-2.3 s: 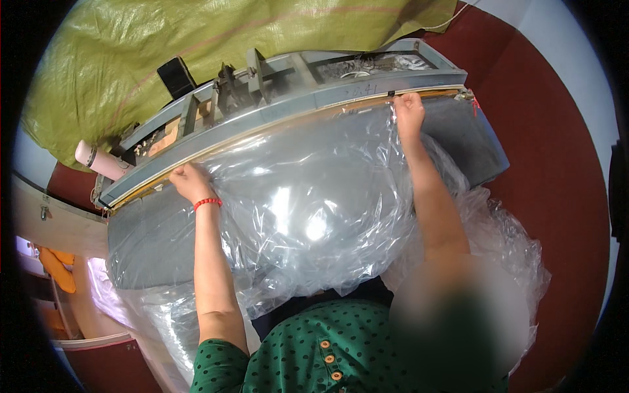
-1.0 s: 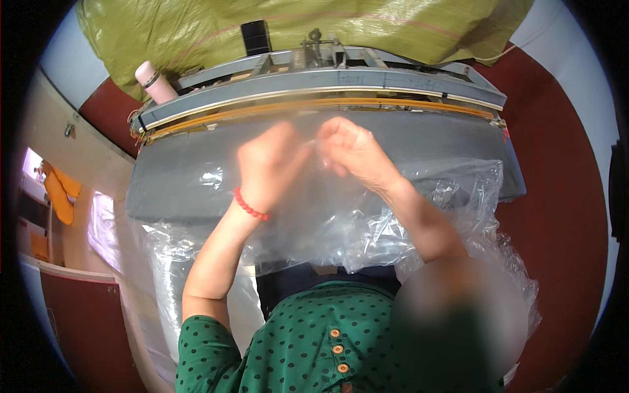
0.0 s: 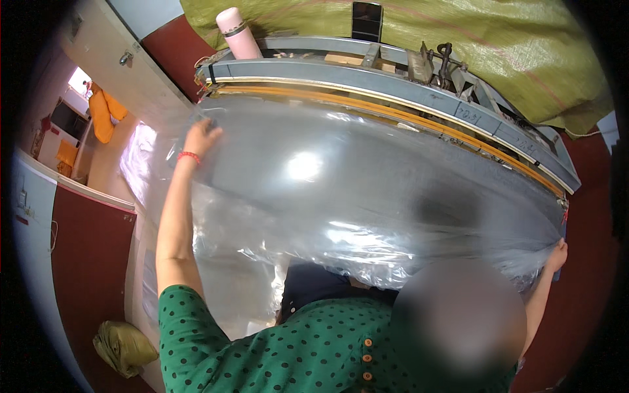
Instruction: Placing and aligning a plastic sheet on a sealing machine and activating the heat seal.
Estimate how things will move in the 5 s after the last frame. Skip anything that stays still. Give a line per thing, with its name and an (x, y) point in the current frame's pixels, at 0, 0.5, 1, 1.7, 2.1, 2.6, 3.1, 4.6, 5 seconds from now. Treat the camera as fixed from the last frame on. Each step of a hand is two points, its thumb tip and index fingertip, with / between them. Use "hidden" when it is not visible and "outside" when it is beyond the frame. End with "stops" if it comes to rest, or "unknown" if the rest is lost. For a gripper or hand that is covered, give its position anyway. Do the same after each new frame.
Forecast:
clear plastic sheet: (344, 196) (420, 214) (460, 246) (452, 252) (455, 254) (438, 266) (370, 235) (413, 214) (414, 202)
left hand: (212, 126)/(206, 117) (236, 112)/(225, 107) (523, 266)/(522, 261) (530, 279)/(526, 276) (527, 277)/(528, 264) (370, 321)/(390, 313) (133, 137)/(129, 124) (252, 103)/(255, 107) (250, 86)/(249, 93)
right hand: (562, 238)/(560, 241) (558, 241)/(559, 237) (562, 237)/(559, 241) (563, 237)/(559, 239) (563, 236)/(558, 238) (562, 238)/(560, 236) (562, 235)/(561, 236) (570, 216)/(570, 217) (556, 189)/(555, 194)

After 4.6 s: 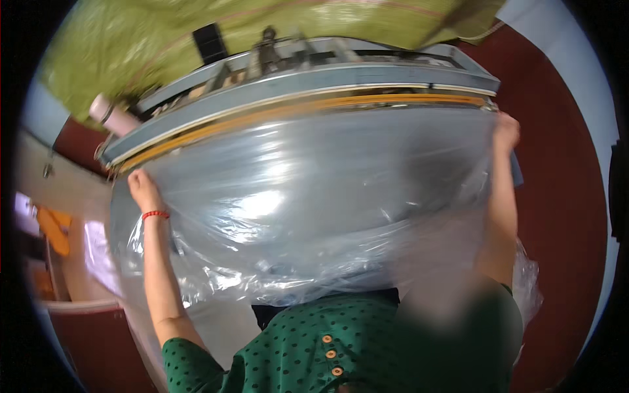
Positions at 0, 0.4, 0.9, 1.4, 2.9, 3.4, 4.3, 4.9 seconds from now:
clear plastic sheet: (314, 201) (316, 187) (290, 201) (257, 233) (288, 235) (291, 224) (309, 199) (305, 222)
left hand: (145, 170)/(149, 172) (143, 153)/(144, 159) (144, 163)/(143, 161) (129, 227)/(126, 221) (177, 182)/(176, 184) (183, 174)/(179, 172) (146, 155)/(149, 157) (184, 184)/(184, 184)
right hand: (505, 118)/(506, 119) (477, 99)/(478, 105) (463, 83)/(468, 80) (350, 142)/(354, 139) (488, 153)/(491, 157) (495, 148)/(494, 151) (463, 99)/(464, 99) (480, 208)/(483, 212)

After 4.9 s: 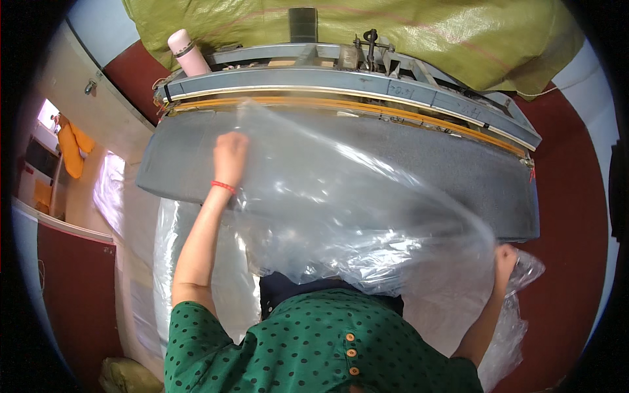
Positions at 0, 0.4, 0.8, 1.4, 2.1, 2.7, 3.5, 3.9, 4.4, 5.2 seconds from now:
clear plastic sheet: (349, 211) (350, 226) (333, 229) (300, 230) (287, 198) (246, 215) (194, 239) (189, 246) (216, 246) (272, 224)
left hand: (244, 140)/(242, 140) (330, 188)/(330, 162) (327, 181)/(325, 157) (158, 210)/(161, 208) (185, 132)/(177, 122) (158, 212)/(159, 209) (121, 234)/(123, 235) (156, 259)/(147, 247) (77, 216)/(80, 214) (197, 363)/(195, 357)
right hand: (497, 247)/(499, 252) (460, 212)/(465, 214) (330, 121)/(335, 118) (519, 160)/(516, 158) (531, 193)/(533, 200) (534, 188)/(538, 189) (291, 163)/(289, 156) (168, 231)/(175, 235) (262, 286)/(248, 278) (414, 189)/(408, 186)

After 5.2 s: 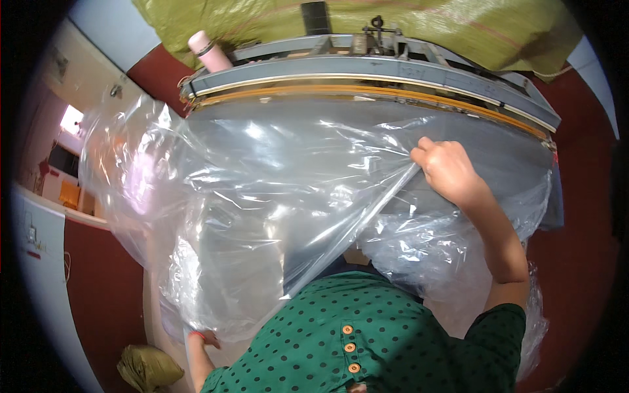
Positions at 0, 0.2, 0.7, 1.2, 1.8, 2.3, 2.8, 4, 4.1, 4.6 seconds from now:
clear plastic sheet: (295, 206) (336, 203) (415, 205) (434, 210) (441, 216) (375, 213) (356, 206) (388, 172) stops
left hand: (217, 346)/(216, 341) (204, 243)/(203, 241) (458, 138)/(453, 141) (396, 165)/(389, 167) (301, 162)/(293, 158) (224, 159)/(220, 143) (270, 179)/(265, 154) (241, 94)/(242, 99) stops
right hand: (429, 168)/(423, 165) (451, 176)/(445, 168) (476, 189)/(478, 171) (507, 161)/(505, 166) (550, 187)/(554, 192) (558, 188)/(560, 193) (559, 189)/(561, 193) (531, 131)/(530, 133) (531, 128)/(530, 131) (537, 133)/(539, 135)

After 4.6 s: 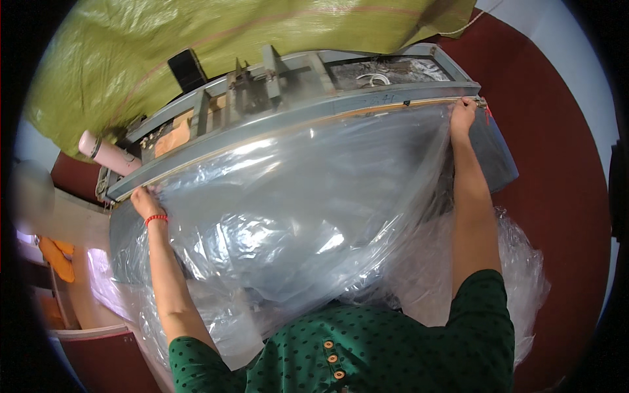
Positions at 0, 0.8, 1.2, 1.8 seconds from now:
clear plastic sheet: (305, 211) (297, 255) (315, 256) (295, 257)
left hand: (143, 184)/(146, 184) (183, 254)/(170, 238) (189, 211)/(185, 201) (146, 239)/(148, 241)
right hand: (460, 98)/(463, 99) (438, 133)/(441, 136) (469, 141)/(474, 144) (471, 141)/(474, 142)

